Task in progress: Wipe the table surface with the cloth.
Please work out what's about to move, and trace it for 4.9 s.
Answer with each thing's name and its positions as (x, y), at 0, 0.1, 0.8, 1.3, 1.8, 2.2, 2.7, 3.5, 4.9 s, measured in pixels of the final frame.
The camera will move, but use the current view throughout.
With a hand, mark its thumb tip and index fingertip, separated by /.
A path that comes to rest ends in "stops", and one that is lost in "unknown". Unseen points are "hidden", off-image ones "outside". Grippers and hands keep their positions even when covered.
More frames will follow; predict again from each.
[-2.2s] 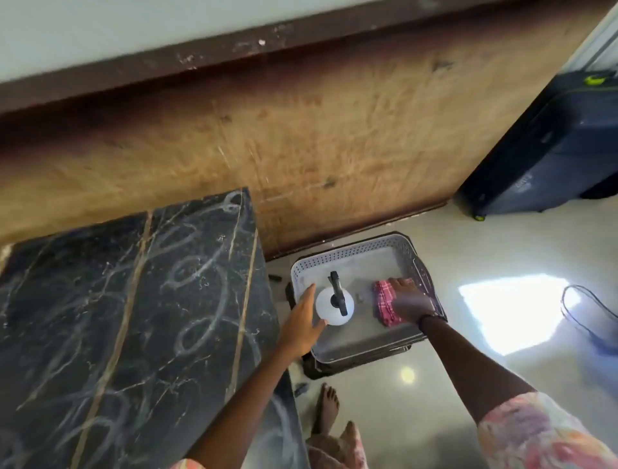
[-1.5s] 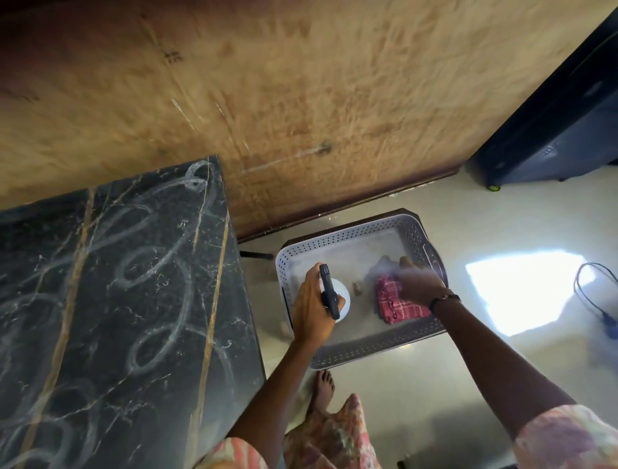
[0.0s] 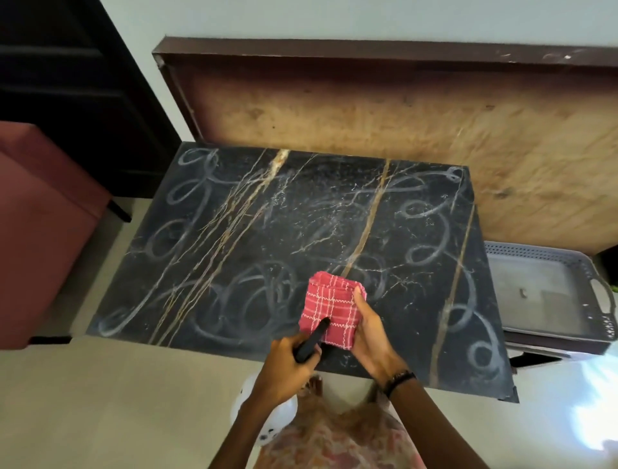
white spray bottle with black nozzle: (275, 406) (266, 412) (237, 411) (197, 395) (90, 376) (0, 368) outside outside (73, 276)
red checked cloth: (331, 308) (322, 312) (295, 303) (262, 287) (178, 281) (126, 299) (136, 311) (154, 300) (179, 223)
left hand: (319, 347)/(313, 361) (306, 348)/(300, 361) (269, 342)/(274, 351) (233, 321)/(241, 327) (134, 313)/(140, 323) (38, 308)/(30, 304) (24, 309)/(29, 306) (28, 304)/(28, 300) (89, 234)/(96, 237)
right hand: (355, 291)/(331, 292) (346, 293)/(322, 296) (321, 282)/(300, 286) (285, 263)/(263, 271) (193, 259)/(185, 266) (118, 322)/(121, 299) (114, 342)/(133, 316) (142, 326)/(147, 298) (167, 245)/(175, 222)

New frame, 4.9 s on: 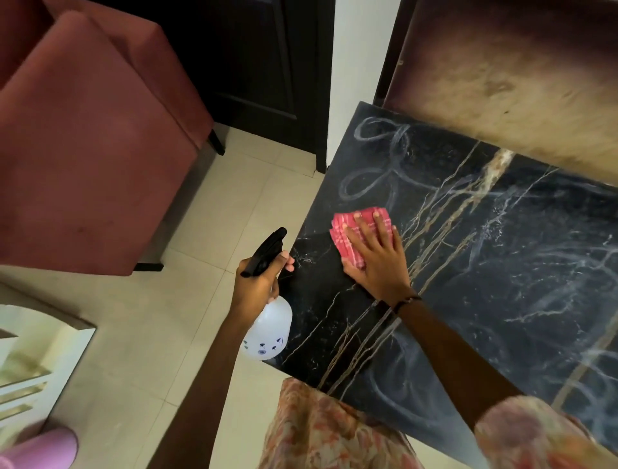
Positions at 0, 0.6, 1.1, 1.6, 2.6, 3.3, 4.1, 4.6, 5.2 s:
white spray bottle with black nozzle: (269, 314) (293, 278) (305, 269) (314, 247) (342, 201) (347, 205) (352, 208) (376, 218) (389, 249)
red checked cloth: (360, 235) (377, 210) (372, 217) (348, 186) (408, 132) (422, 126) (432, 167) (468, 155) (463, 186)
left hand: (284, 253)/(291, 259) (312, 219)/(318, 221) (322, 209)/(328, 218) (335, 189)/(332, 202) (367, 148)/(369, 156) (373, 174)/(374, 162) (369, 181)/(382, 173) (400, 191)/(413, 184) (417, 221)/(432, 214)
right hand: (342, 263)/(350, 229) (361, 236)/(367, 203) (364, 248)/(362, 213) (332, 215)/(331, 186) (387, 151)/(396, 128) (397, 139)/(409, 117) (413, 190)/(422, 162) (442, 170)/(454, 148) (438, 207)/(449, 182)

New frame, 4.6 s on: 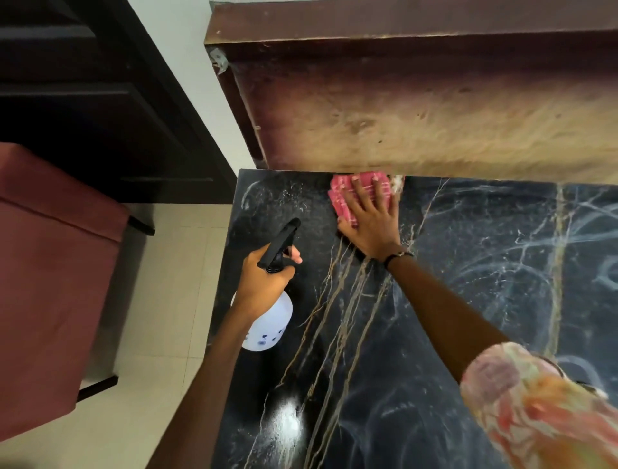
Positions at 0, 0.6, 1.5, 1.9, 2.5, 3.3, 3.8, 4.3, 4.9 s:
white spray bottle with black nozzle: (269, 310) (290, 346) (276, 418) (262, 441) outside outside outside outside outside
red checked cloth: (358, 196) (363, 229) (394, 315) (327, 325) (318, 359) outside outside (421, 447) (483, 460)
left hand: (288, 270)/(298, 259) (313, 300)/(325, 288) (304, 359)/(315, 352) (282, 387)/(284, 405) (267, 415)/(267, 433) outside outside outside outside
right hand: (337, 220)/(345, 191) (345, 260)/(351, 227) (382, 349)/(382, 305) (310, 366)/(310, 324) (296, 401)/(297, 355) outside outside outside/(404, 438) outside/(464, 443)

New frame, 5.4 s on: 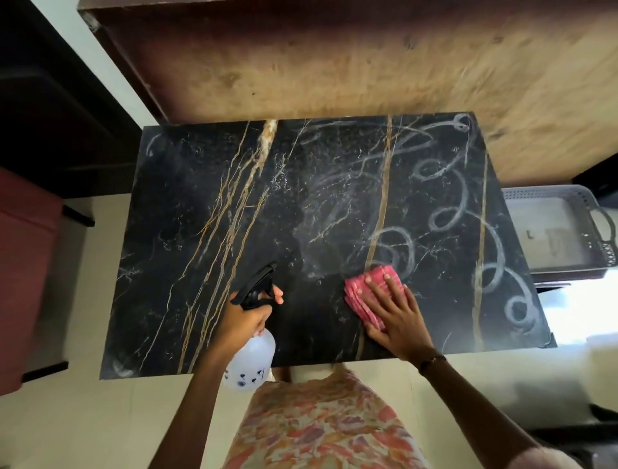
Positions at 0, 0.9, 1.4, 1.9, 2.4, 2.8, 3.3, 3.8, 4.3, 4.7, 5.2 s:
white spray bottle with black nozzle: (251, 349) (289, 297) (279, 271) (275, 234) (274, 203) (274, 195) (275, 200) (289, 203) (332, 197) (345, 202) (362, 199)
red checked cloth: (373, 295) (310, 253) (319, 196) (338, 162) (340, 147) (299, 145) (280, 132) (355, 119) (401, 125) (404, 151) (417, 146)
left hand: (263, 311)/(268, 318) (296, 266)/(300, 262) (282, 244)/(296, 226) (281, 209)/(292, 194) (281, 178)/(292, 163) (283, 170)/(293, 155) (284, 175)/(293, 164) (300, 177)/(310, 167) (338, 170)/(348, 160) (350, 179)/(362, 164) (365, 177)/(379, 164)
right hand: (365, 322)/(364, 291) (310, 288)/(297, 264) (309, 220)/(308, 200) (329, 186)/(329, 163) (329, 167)/(333, 147) (294, 168)/(292, 148) (273, 159)/(271, 134) (336, 135)/(345, 114) (386, 141)/(392, 123) (397, 175)/(395, 152) (411, 169)/(408, 147)

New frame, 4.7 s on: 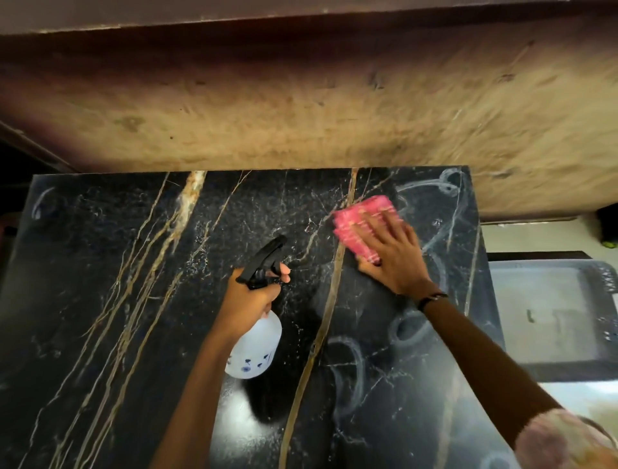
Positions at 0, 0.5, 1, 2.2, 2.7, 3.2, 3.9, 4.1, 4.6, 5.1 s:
white spray bottle with black nozzle: (257, 333) (281, 330) (304, 349) (309, 425) (285, 443) (264, 444) (249, 450) (249, 456) outside outside
red checked cloth: (366, 226) (385, 217) (401, 217) (429, 295) (377, 281) (369, 261) (312, 299) (350, 353) (378, 356) (436, 341)
left hand: (273, 288)/(288, 272) (295, 287)/(313, 272) (317, 303)/(335, 291) (319, 366)/(339, 355) (298, 385)/(317, 368) (279, 388)/(296, 367) (268, 394)/(287, 375) (267, 398)/(286, 381) (316, 412)/(335, 395) (357, 430)/(376, 414)
right hand: (354, 259)/(356, 224) (374, 250)/(374, 215) (387, 248)/(390, 216) (417, 329)/(416, 289) (362, 318)/(362, 279) (347, 291)/(351, 255) (296, 335)/(297, 295) (344, 396)/(337, 354) (369, 398)/(365, 356) (423, 379)/(423, 336)

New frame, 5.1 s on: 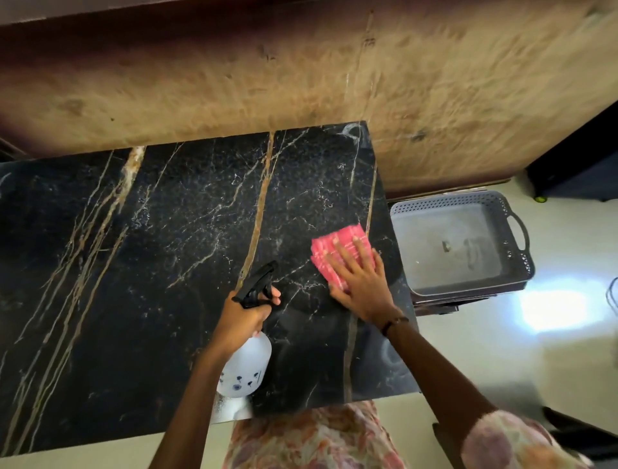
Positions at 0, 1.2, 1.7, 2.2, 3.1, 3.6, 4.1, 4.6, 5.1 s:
white spray bottle with black nozzle: (247, 352) (251, 399) (219, 436) (195, 446) outside outside outside outside outside
red checked cloth: (341, 254) (338, 320) (314, 307) (302, 287) (228, 368) (333, 345) (371, 335) (383, 368) (403, 367)
left hand: (263, 310)/(278, 298) (268, 352)/(283, 344) (237, 385)/(252, 369) (213, 393)/(227, 377) (181, 417)/(179, 424) (203, 428)/(217, 418) (272, 415)/(287, 403) (315, 411)/(330, 398) (323, 410)/(339, 396)
right hand: (332, 285)/(331, 253) (330, 356)/(325, 320) (297, 340)/(301, 304) (282, 316)/(288, 281) (214, 416)/(212, 376) (324, 381)/(325, 345) (368, 374)/(360, 337) (374, 409)/(368, 370) (392, 401)/(391, 363)

